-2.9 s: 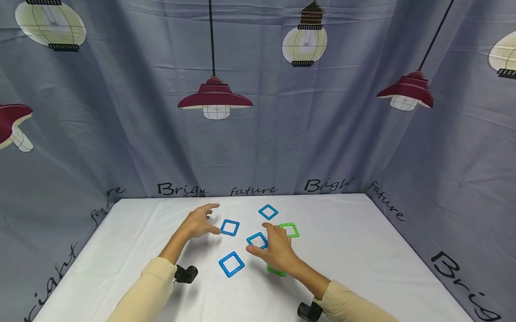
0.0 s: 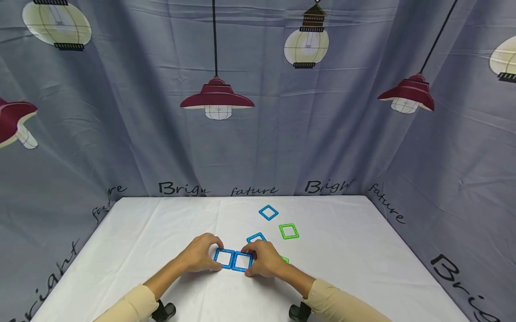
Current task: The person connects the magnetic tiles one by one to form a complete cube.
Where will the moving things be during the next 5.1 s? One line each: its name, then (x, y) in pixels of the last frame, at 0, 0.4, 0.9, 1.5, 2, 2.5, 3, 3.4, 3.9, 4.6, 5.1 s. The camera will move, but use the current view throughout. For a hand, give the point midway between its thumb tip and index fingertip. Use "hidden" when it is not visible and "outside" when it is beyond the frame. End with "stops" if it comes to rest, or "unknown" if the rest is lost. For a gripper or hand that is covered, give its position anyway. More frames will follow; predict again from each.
left hand: (229, 260) (228, 258) (231, 246) (237, 245) stops
right hand: (249, 264) (249, 264) (246, 263) (246, 262) (246, 262) (245, 262) (246, 262) (249, 255) (264, 235) (262, 239) (256, 240)

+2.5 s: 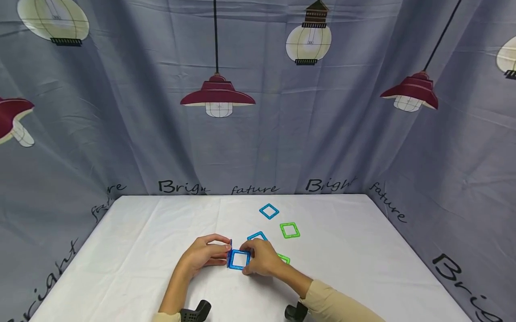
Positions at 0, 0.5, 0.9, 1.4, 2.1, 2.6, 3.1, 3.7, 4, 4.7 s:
blue square magnetic tile: (258, 241) (258, 241) (258, 241) (259, 240) (256, 240) (249, 239) (245, 239) stops
right hand: (246, 262) (247, 262) (249, 254) (265, 234) (263, 238) (257, 239) (254, 239) stops

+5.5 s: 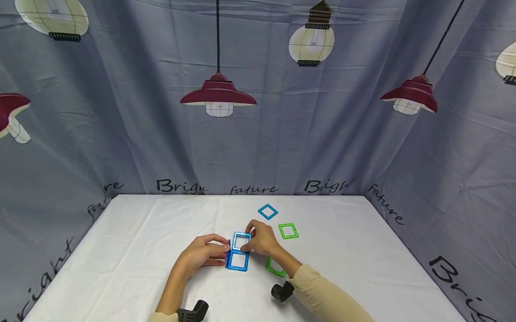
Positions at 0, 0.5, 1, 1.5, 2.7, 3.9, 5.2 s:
right hand: (249, 241) (249, 241) (249, 241) (254, 238) (256, 239) (259, 241) (286, 267)

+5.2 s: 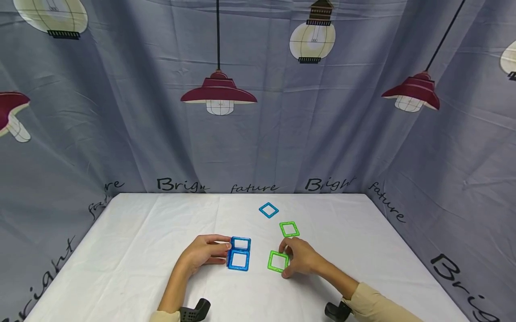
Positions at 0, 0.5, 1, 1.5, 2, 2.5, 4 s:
green square magnetic tile: (278, 261) (269, 261) (261, 260) (259, 261) (259, 261) (257, 258) (251, 254)
right hand: (287, 266) (277, 264) (269, 264) (267, 265) (267, 264) (267, 260) (256, 253)

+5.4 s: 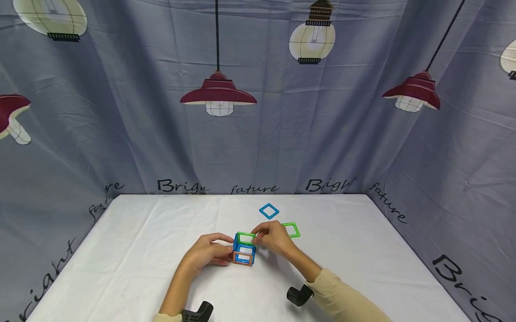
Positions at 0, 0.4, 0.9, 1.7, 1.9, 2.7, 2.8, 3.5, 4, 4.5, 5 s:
green square magnetic tile: (291, 230) (291, 230) (291, 230) (291, 230) (290, 230) (285, 238) (282, 240) (264, 250) (264, 250) (265, 250) (261, 246)
right hand: (259, 239) (256, 236) (266, 233) (300, 226) (299, 229) (293, 239) (290, 242) (273, 252) (273, 253) (272, 250) (271, 243)

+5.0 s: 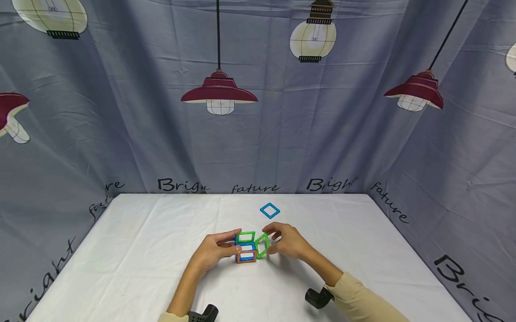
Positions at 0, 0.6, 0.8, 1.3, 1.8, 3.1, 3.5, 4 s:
right hand: (272, 242) (265, 241) (264, 241) (263, 240) (263, 242) (276, 222) (279, 210) (280, 211)

